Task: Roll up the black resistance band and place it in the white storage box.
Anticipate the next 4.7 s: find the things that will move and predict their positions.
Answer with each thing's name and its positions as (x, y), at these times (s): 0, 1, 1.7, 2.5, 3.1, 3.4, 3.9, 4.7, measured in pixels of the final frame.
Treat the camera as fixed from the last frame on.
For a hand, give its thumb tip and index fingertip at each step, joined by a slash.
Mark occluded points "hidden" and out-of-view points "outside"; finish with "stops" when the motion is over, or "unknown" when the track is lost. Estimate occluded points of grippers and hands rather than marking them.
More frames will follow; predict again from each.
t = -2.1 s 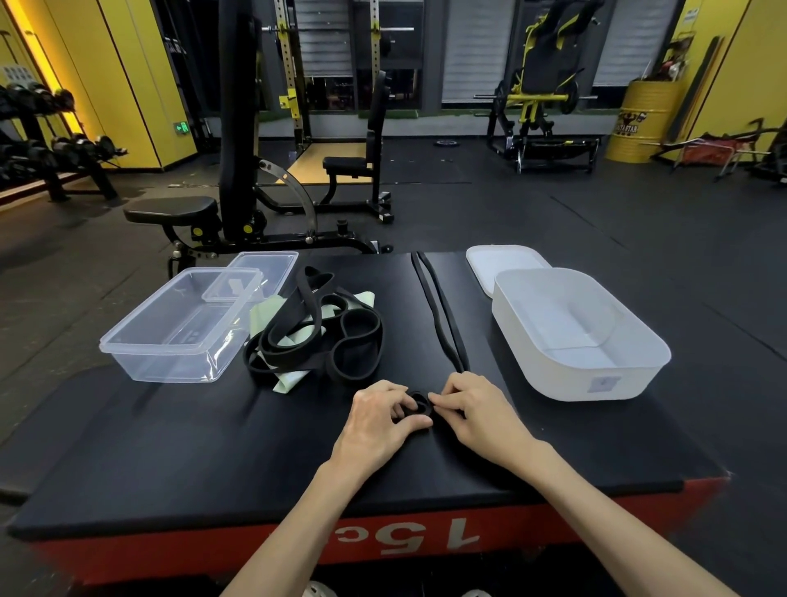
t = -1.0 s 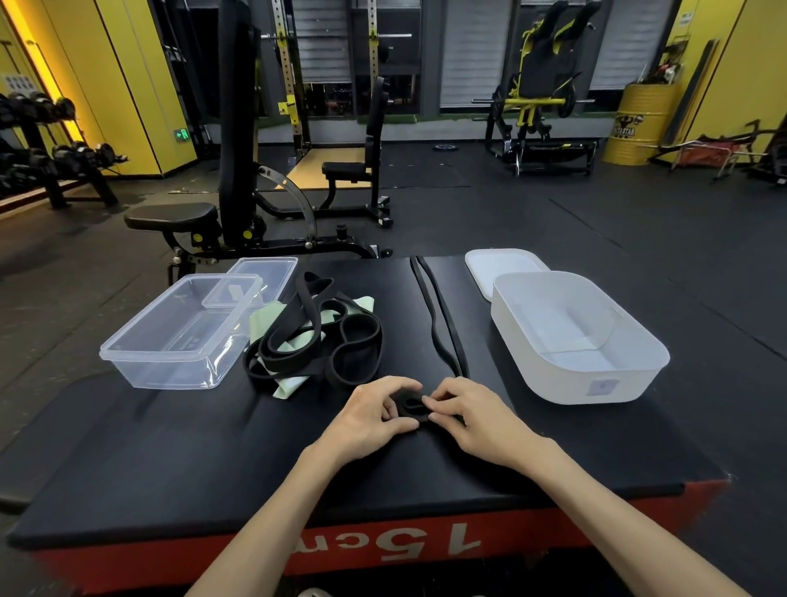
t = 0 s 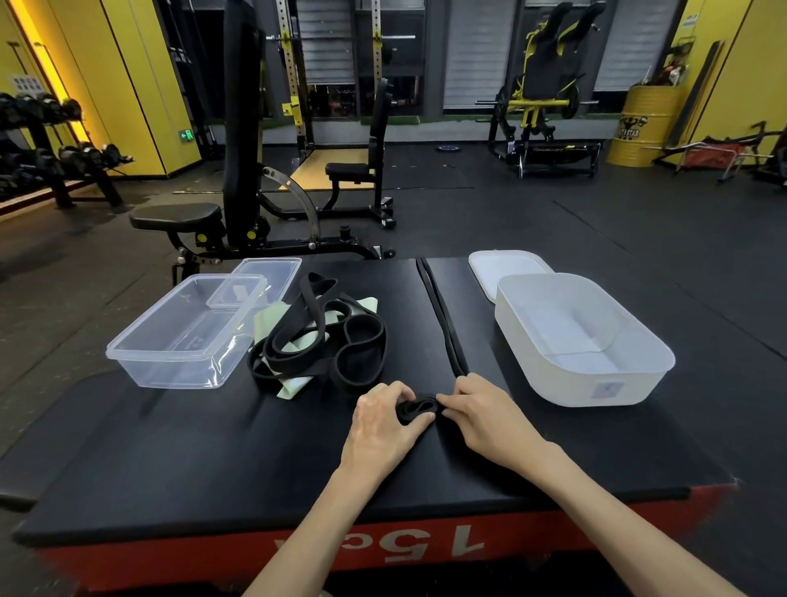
left hand: (434, 413)/(416, 398) (427, 420)/(412, 413) (416, 428)/(415, 420) (442, 421)/(416, 375) (447, 419)/(414, 392) (446, 434)/(423, 391) (429, 424)/(424, 385) (417, 430)/(411, 390)
right hand: (446, 412)/(444, 409) (450, 410)/(445, 404) (446, 412)/(428, 405) (444, 412)/(431, 405) (447, 413)/(432, 404) (439, 415)/(432, 417) (456, 414)/(432, 399) (446, 415)/(437, 412)

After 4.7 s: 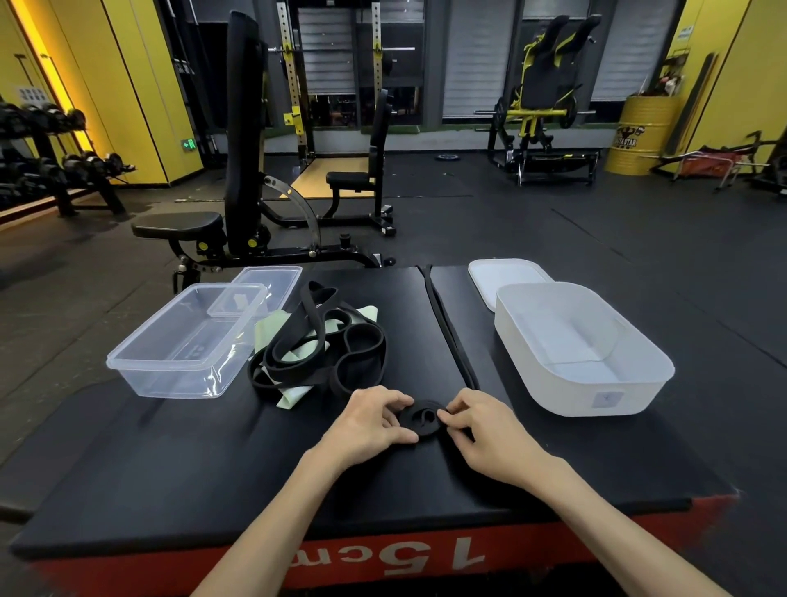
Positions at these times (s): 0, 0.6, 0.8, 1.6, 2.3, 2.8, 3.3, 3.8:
left hand: (417, 439)/(411, 399) (436, 441)/(431, 394) (437, 437)/(426, 391) (447, 443)/(437, 396) (439, 438)/(423, 401) (439, 439)/(426, 393) (444, 445)/(427, 424) (444, 423)/(412, 418)
right hand: (446, 424)/(437, 421) (456, 418)/(439, 404) (459, 415)/(443, 401) (454, 431)/(441, 419) (461, 427)/(452, 422) (463, 447)/(447, 428) (464, 444)/(445, 423) (447, 426)/(439, 420)

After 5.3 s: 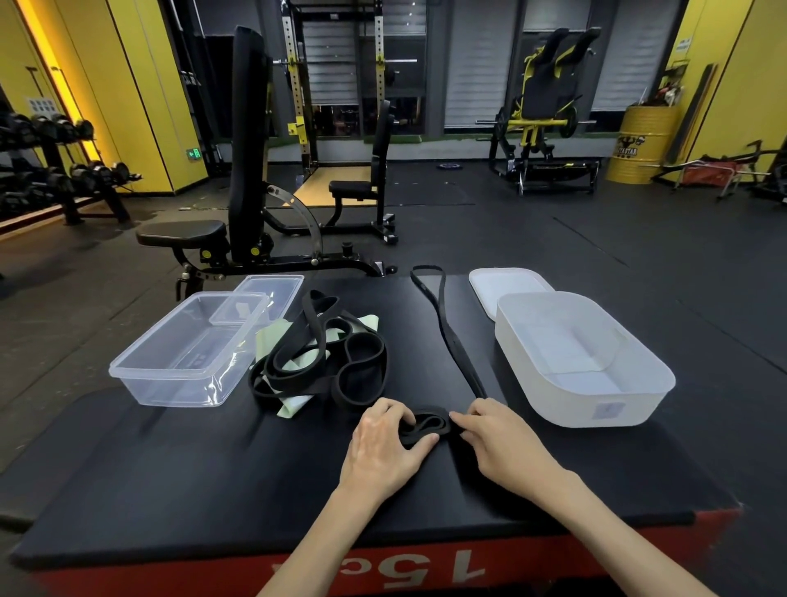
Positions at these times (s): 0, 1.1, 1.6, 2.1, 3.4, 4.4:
left hand: (437, 433)/(416, 422) (435, 450)/(410, 394) (438, 437)/(411, 395) (445, 444)/(409, 406) (442, 440)/(411, 404) (423, 445)/(418, 412)
right hand: (464, 435)/(451, 421) (444, 420)/(425, 418) (457, 419)/(440, 403) (446, 430)/(438, 422) (462, 438)/(454, 421) (452, 423)/(436, 409)

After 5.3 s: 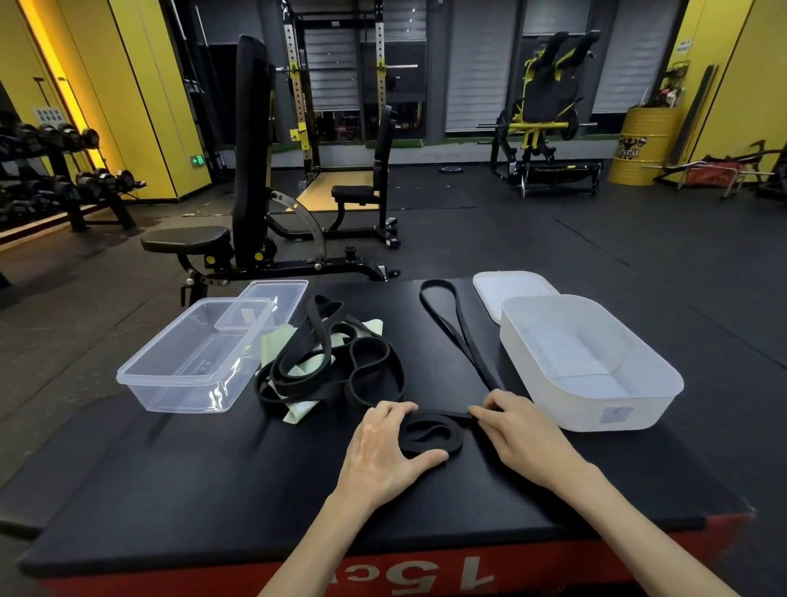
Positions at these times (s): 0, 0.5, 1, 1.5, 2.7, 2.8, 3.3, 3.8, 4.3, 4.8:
black resistance band: (434, 432) (432, 429) (429, 437) (432, 437) (427, 438) (432, 440) (435, 440) (433, 436) (419, 426) (423, 437)
left hand: (447, 449)/(416, 399) (453, 440)/(409, 406) (435, 461)/(409, 403) (441, 460)/(425, 397) (427, 471)/(424, 417) (439, 471)/(434, 409) (445, 465)/(424, 406) (448, 450)/(409, 401) (439, 440)/(391, 387) (447, 459)/(399, 411)
right hand: (482, 424)/(469, 411) (464, 437)/(457, 426) (464, 441)/(455, 424) (472, 426)/(449, 411) (467, 436)/(444, 411) (471, 433)/(444, 408) (475, 429)/(447, 408) (471, 444)/(459, 430) (466, 421)/(442, 401) (449, 430)/(444, 430)

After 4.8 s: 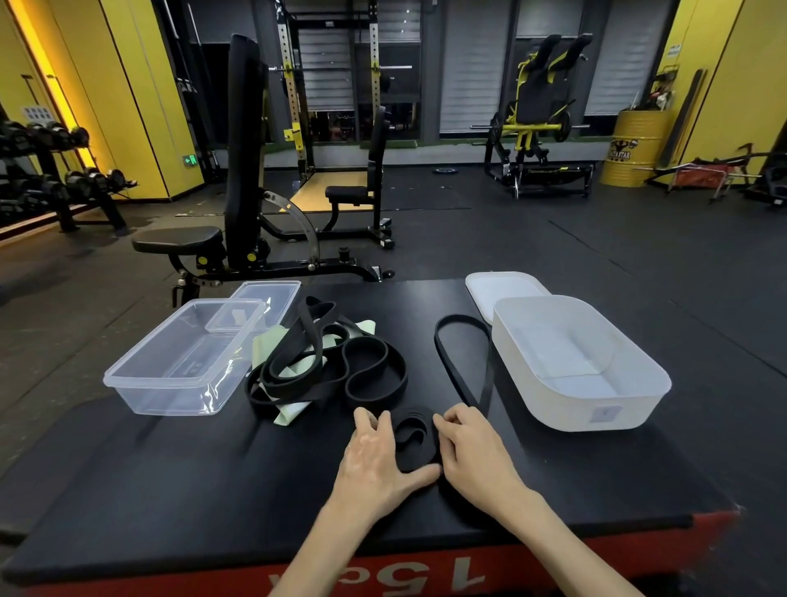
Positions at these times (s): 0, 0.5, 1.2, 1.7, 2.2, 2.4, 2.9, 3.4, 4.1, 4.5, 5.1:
black resistance band: (414, 437) (412, 438) (409, 438) (410, 435) (414, 434) (413, 437) (412, 446) (408, 441) (407, 436) (408, 437) (395, 430)
left hand: (438, 459)/(391, 412) (416, 464)/(404, 393) (426, 452)/(388, 399) (429, 446)/(385, 404) (432, 446)/(386, 411) (434, 448)/(386, 413) (414, 482)/(411, 408) (419, 468)/(390, 399) (421, 453)/(382, 405) (422, 454)/(383, 404) (420, 451)/(366, 394)
right hand: (440, 431)/(436, 430) (461, 434)/(432, 409) (453, 451)/(429, 419) (451, 429)/(435, 410) (459, 454)/(449, 435) (458, 463)/(447, 432) (471, 476)/(442, 437) (447, 436)/(437, 412) (450, 448)/(438, 428) (455, 443)/(439, 416) (434, 441)/(418, 414)

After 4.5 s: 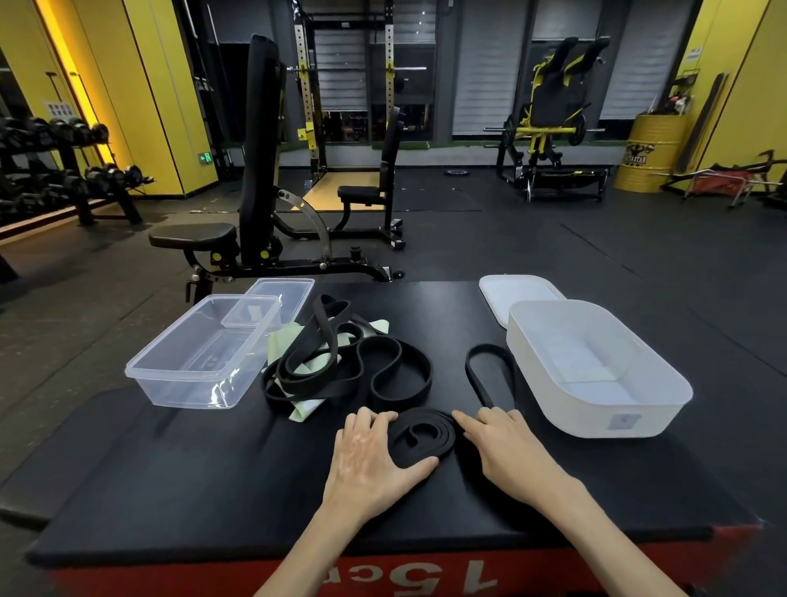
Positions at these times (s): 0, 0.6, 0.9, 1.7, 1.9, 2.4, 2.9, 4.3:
left hand: (438, 455)/(398, 404) (436, 451)/(381, 393) (439, 455)/(390, 392) (437, 453)/(395, 414) (433, 448)/(393, 413) (425, 481)/(407, 414) (437, 475)/(408, 402) (445, 454)/(428, 399)
right hand: (469, 445)/(454, 417) (448, 442)/(432, 415) (450, 430)/(428, 407) (448, 425)/(439, 407) (446, 426)/(439, 418) (448, 422)/(437, 420) (436, 417)/(416, 413) (441, 424)/(426, 416)

